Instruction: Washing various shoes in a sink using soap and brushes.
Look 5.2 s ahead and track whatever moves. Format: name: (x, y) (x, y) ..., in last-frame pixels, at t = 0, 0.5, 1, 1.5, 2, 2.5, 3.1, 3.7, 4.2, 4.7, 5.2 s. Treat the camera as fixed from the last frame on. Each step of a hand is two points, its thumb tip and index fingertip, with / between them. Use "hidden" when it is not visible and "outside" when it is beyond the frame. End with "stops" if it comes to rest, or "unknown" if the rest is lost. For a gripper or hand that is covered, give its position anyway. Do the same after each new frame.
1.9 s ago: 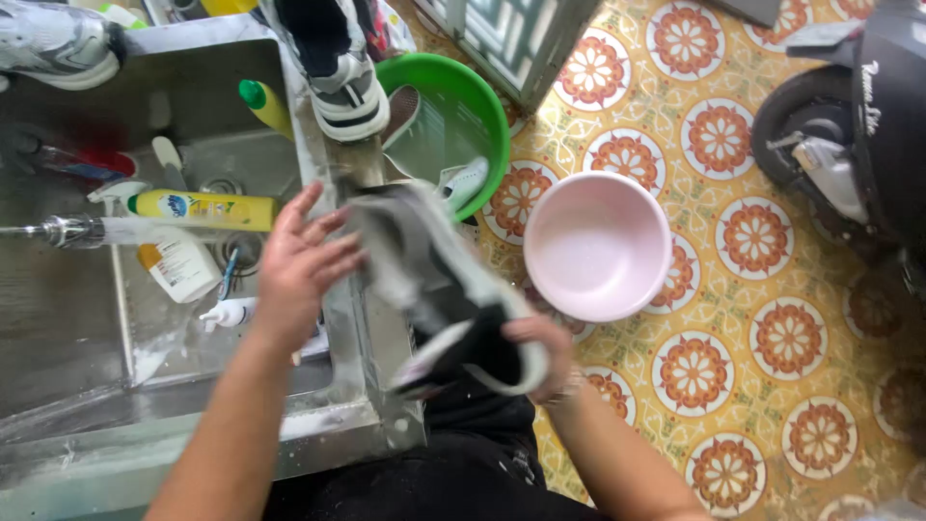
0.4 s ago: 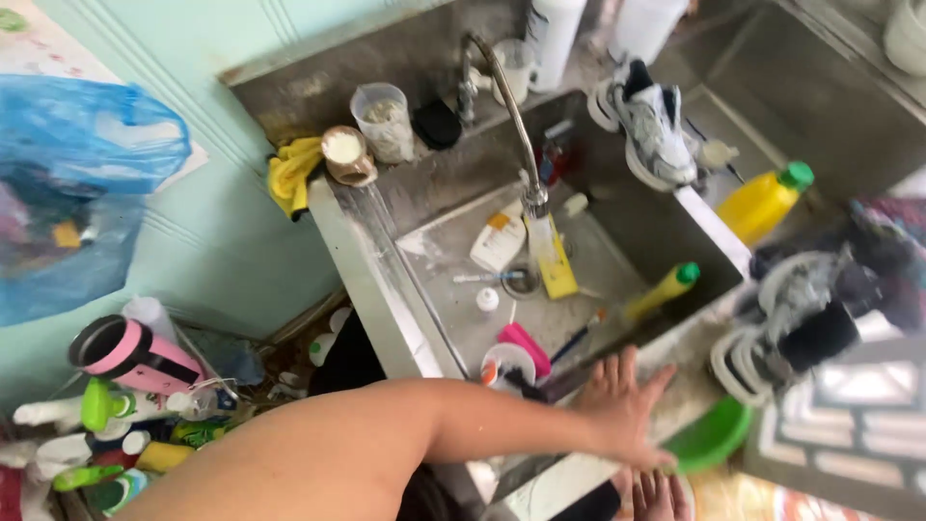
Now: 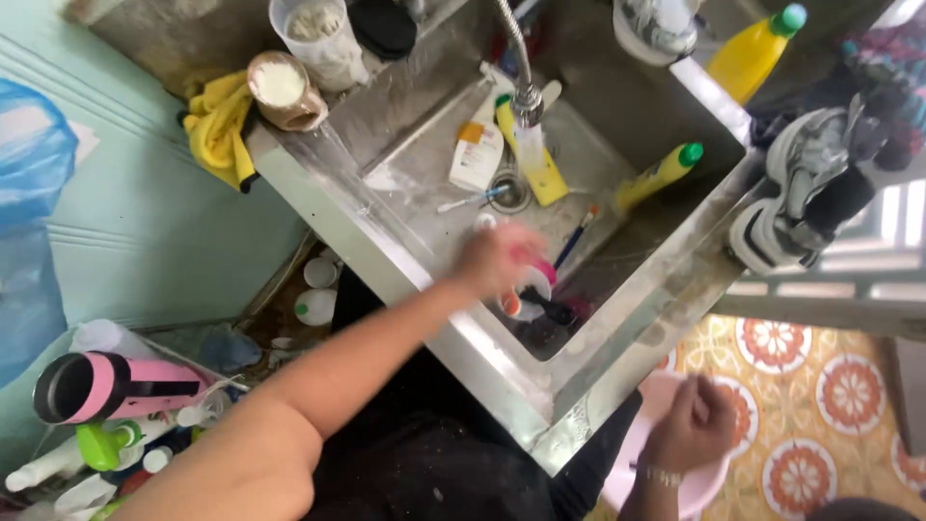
blue and white toothbrush: (475, 200) (475, 200) (479, 196) (591, 139) (622, 174) (502, 266) (538, 249) (533, 242) (559, 227) (554, 223) (607, 195)
clear plastic measuring cup: (318, 36) (318, 36) (326, 31) (341, 10) (446, 126) (476, 242) (477, 247) (480, 241) (484, 225) (490, 218) (484, 189)
bunch of white shoelaces: (314, 22) (314, 22) (323, 27) (338, 0) (441, 130) (471, 245) (474, 250) (479, 246) (485, 227) (490, 217) (517, 181)
left hand: (534, 261)/(539, 249) (347, 79)/(288, 35) (353, 79)/outside (359, 42)/outside (479, 167)/(407, 68) (493, 275)/(453, 201) (484, 278)/(457, 208) (491, 276)/(461, 203) (499, 254)/(468, 184) (505, 249)/(472, 180) (499, 220)/(462, 155)
right hand: (690, 382)/(699, 381) (507, 198)/(506, 186) (504, 205)/(509, 199) (603, 142)/(606, 148) (675, 207)/(669, 185) (496, 266)/(494, 257) (559, 234)/(547, 236) (558, 224)/(547, 229) (598, 211)/(585, 216) (596, 214)/(582, 216) (664, 201)/(646, 199)

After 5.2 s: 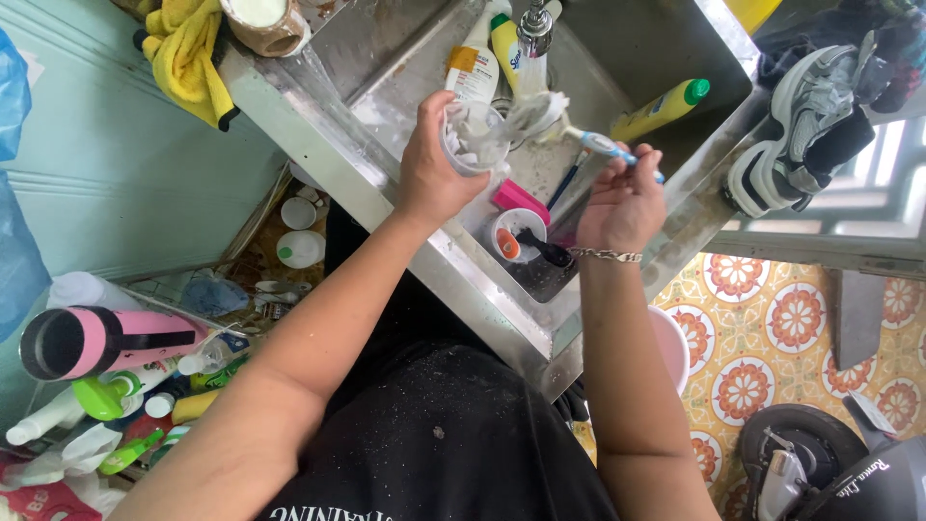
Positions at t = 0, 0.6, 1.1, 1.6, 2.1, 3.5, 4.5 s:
blue and white toothbrush: (605, 146) (585, 121) (535, 136) (567, 140) (630, 133) (536, 158) hidden
clear plastic measuring cup: (475, 136) (496, 112) (503, 120) (503, 116) (483, 109) outside outside
bunch of white shoelaces: (509, 127) (498, 117) (497, 129) (511, 119) (579, 107) (475, 136) (475, 136)
left hand: (490, 171)/(452, 95) (512, 135)/(484, 68) (509, 141)/(493, 83) (513, 139)/(491, 78) (494, 127)/(469, 68) outside (496, 66)/outside
right hand: (660, 155)/(642, 152) (586, 126)/(586, 121) (542, 124)/(539, 126) (601, 137)/(590, 135) (673, 139)/(663, 136) (527, 161)/(527, 150) (505, 180)/(504, 167)

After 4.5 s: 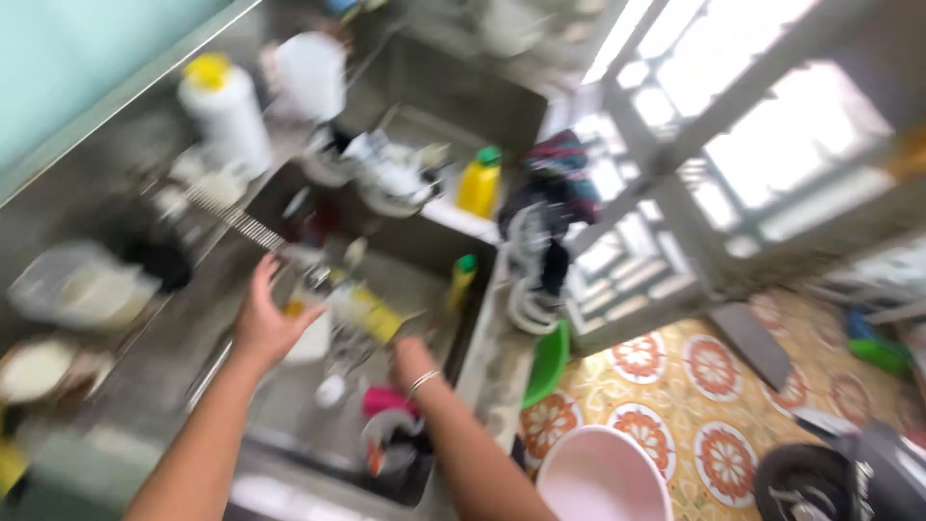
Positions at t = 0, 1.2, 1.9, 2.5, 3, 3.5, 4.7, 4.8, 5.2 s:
flexible metal faucet hose: (268, 239) (302, 277) (278, 243) (260, 222) (262, 233) (277, 232) (262, 255) (259, 250) (251, 231)
left hand: (321, 307)/(271, 257) (327, 286)/(328, 273) (337, 243)/(337, 264) (319, 233)/(321, 253) (321, 240)/(320, 257) (333, 251)/(316, 255) (287, 261)/(279, 276) (284, 258)/(276, 272) (288, 250)/(276, 270)
right hand: (399, 361)/(392, 351) (403, 343)/(408, 325) (346, 310)/(344, 291) (244, 386)/(270, 333) (307, 412)/(295, 385) (328, 359)/(323, 351) (389, 334)/(399, 312) (390, 331)/(400, 309) (351, 325)/(367, 322)

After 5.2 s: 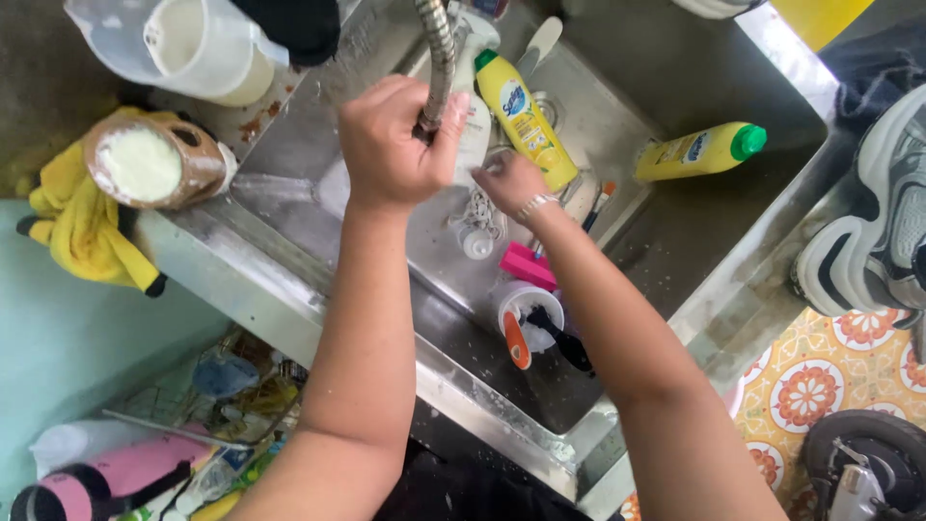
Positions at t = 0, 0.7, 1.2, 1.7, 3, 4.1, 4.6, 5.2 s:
flexible metal faucet hose: (440, 72) (423, 48) (416, 50) (395, 44) (417, 38) (442, 51) (417, 21) (411, 12)
white spray bottle with orange label: (470, 123) (453, 55) (453, 30) (437, 61) stops
yellow Sunlight bottle with green cap: (525, 122) (525, 122) (525, 122) (525, 122) (525, 122) (640, 108) (569, 87) (569, 87)
white and grey scrub brush: (529, 51) (529, 51) (529, 51) (525, 56) (510, 90) (655, 145) (550, 68) (537, 48)
left hand: (465, 93)/(434, 125) (458, 99)/(428, 131) (465, 103)/(432, 134) (470, 87)/(453, 115) (479, 83)/(457, 114) (497, 106)/(492, 123) (495, 79)/(487, 112) (498, 67)/(485, 100)
right hand: (472, 173)/(487, 169) (443, 86)/(445, 89) (423, 73)/(473, 41) (497, 105)/(510, 67) (492, 131)/(521, 100) (609, 116)/(655, 133) (539, 104)/(549, 79) (537, 88)/(542, 67)

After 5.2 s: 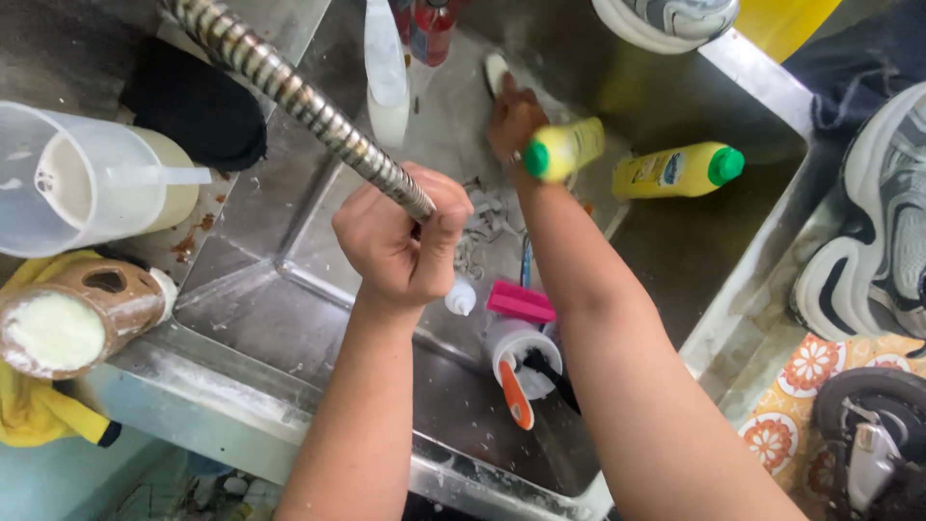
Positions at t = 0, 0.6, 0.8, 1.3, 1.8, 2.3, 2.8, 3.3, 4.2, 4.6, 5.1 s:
bunch of white shoelaces: (486, 224) (486, 224) (486, 224) (486, 224) (473, 246) (505, 215) (524, 248) (509, 244) (493, 240) (472, 229) (449, 231)
flexible metal faucet hose: (347, 142) (345, 146) (353, 142) (363, 193) (392, 206) (424, 217) (429, 230) (434, 229) (444, 227) (439, 220) (441, 217)
white and grey scrub brush: (498, 78) (432, 91) (453, 187) (457, 181) (557, 160) stops
left hand: (464, 192)/(454, 210) (469, 189)/(456, 208) (478, 191)/(465, 208) (459, 201)/(443, 222) (431, 205)/(416, 236) (439, 222)/(425, 240) (450, 223)/(434, 250) (466, 240)/(442, 254) (487, 236)/(464, 244) (482, 220)/(460, 237) (486, 219)/(460, 235)
right hand: (502, 98)/(504, 75) (445, 115)/(439, 84) (452, 193)/(441, 176) (474, 191)/(463, 173) (453, 262)/(470, 203) (505, 212)/(513, 193) (553, 202)/(529, 193) (458, 213)/(445, 205) (496, 176)/(497, 166) (464, 235)/(475, 213) (443, 221)/(448, 205)

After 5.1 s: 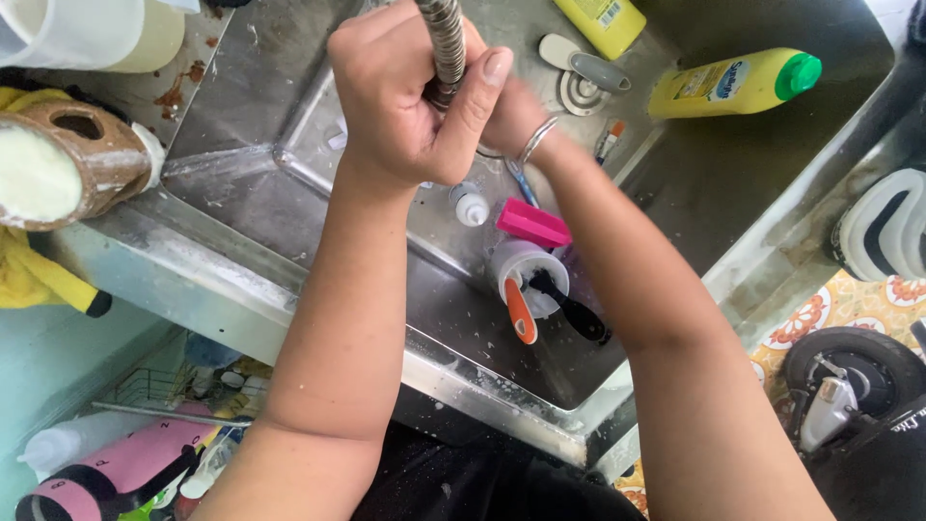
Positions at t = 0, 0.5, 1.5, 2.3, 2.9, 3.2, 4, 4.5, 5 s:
bunch of white shoelaces: (457, 134) (433, 134) (433, 134) (433, 134) (433, 134) (433, 134) (444, 145) (422, 173) (422, 173)
flexible metal faucet hose: (447, 41) (437, 26) outside outside (379, 119) (367, 152) (400, 127) (395, 104) (337, 78)
left hand: (503, 47)/(469, 72) (498, 51)/(464, 76) (467, 19)/(447, 48) (467, 3)/(427, 63) (427, 117)/(400, 108) (422, 140)/(401, 140) (433, 145)/(375, 163) (429, 124)/(373, 148) (336, 89)/(363, 109)
right hand: (452, 113)/(459, 96) (517, 172)/(526, 147) (472, 45)/(478, 18) (532, 162)/(546, 167) (646, 346)/(665, 320) (642, 339)/(661, 316) (383, 192)/(378, 168) (441, 201)/(438, 184) (615, 192)/(646, 164)

